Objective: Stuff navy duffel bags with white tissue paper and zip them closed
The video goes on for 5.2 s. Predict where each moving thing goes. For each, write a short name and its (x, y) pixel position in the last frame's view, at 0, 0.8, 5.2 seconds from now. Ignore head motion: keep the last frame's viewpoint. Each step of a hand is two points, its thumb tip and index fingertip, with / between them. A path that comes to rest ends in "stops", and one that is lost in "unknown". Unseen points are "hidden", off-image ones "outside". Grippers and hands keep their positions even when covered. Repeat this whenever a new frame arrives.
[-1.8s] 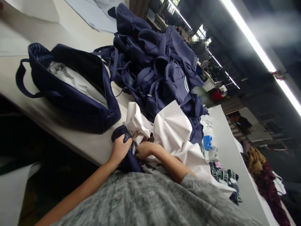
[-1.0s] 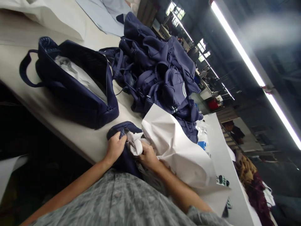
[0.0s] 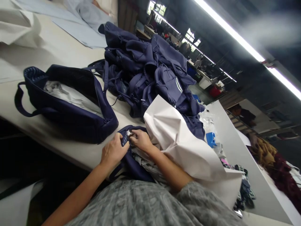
navy duffel bag: (135, 162) (138, 160) (163, 153)
white tissue paper: (176, 146) (168, 137) hidden
left hand: (127, 141)/(123, 138) (132, 144)/(134, 146) unknown
right hand: (131, 138)/(129, 136) (130, 140)/(131, 141) (176, 151)/(175, 151)

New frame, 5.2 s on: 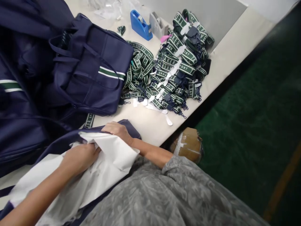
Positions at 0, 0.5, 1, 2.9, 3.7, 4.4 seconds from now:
navy duffel bag: (82, 173) (75, 170) (67, 200) (69, 193) (80, 190) (77, 200)
white tissue paper: hidden (73, 155) (73, 170) (58, 191) (66, 192) (58, 205)
right hand: (102, 133)/(101, 135) (96, 126)/(98, 127) (107, 169)/(107, 164) (102, 185)/(98, 182) (66, 178)/(68, 170) (70, 221)/(42, 211)

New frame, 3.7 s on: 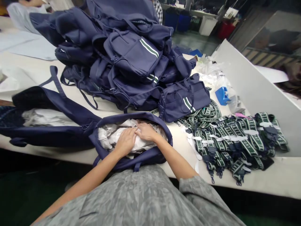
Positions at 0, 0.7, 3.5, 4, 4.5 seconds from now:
white tissue paper: (129, 137) (127, 139) (114, 142) (114, 142) (138, 128)
left hand: (135, 134)/(138, 129) (106, 142)/(97, 152) unknown
right hand: (135, 131)/(135, 128) (119, 152)/(116, 133) unknown

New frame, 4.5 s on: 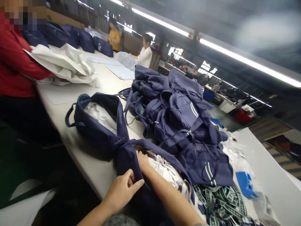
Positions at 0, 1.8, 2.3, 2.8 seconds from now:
navy duffel bag: (150, 185) hidden hidden (147, 193)
white tissue paper: (162, 171) hidden hidden (159, 191)

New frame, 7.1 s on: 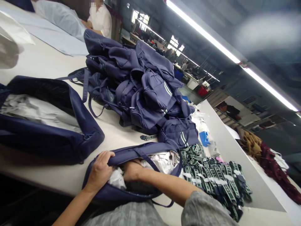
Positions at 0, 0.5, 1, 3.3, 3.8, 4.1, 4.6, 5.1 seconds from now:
navy duffel bag: (134, 173) (119, 173) (125, 167) (152, 162) (149, 162) (154, 169) (159, 167) (167, 173)
white tissue paper: hidden (130, 165) (131, 163) (169, 158) stops
left hand: (108, 163)/(114, 159) (103, 170)/(102, 168) (112, 160)/(116, 153) (159, 185)/(170, 172) (168, 171)/(164, 169) (179, 178)/(174, 176) (185, 180)/(177, 175) (187, 182)/(180, 177)

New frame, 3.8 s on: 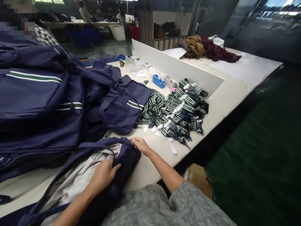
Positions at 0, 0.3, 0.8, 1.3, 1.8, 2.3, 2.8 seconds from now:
navy duffel bag: (92, 182) (102, 181) (101, 178) (100, 183) (99, 182) (97, 179) (107, 177)
left hand: (119, 164)/(119, 164) (124, 165)/(126, 162) (133, 158)/(129, 158) (131, 160)/(133, 155) (131, 162)/(134, 155) (131, 162)/(133, 157) (138, 167)/(136, 159)
right hand: (132, 140)/(129, 141) (142, 143)/(138, 144) (148, 147)/(145, 148) (133, 158)/(133, 156) (135, 157)/(133, 159) (155, 155)/(153, 157) (166, 171)/(164, 166)

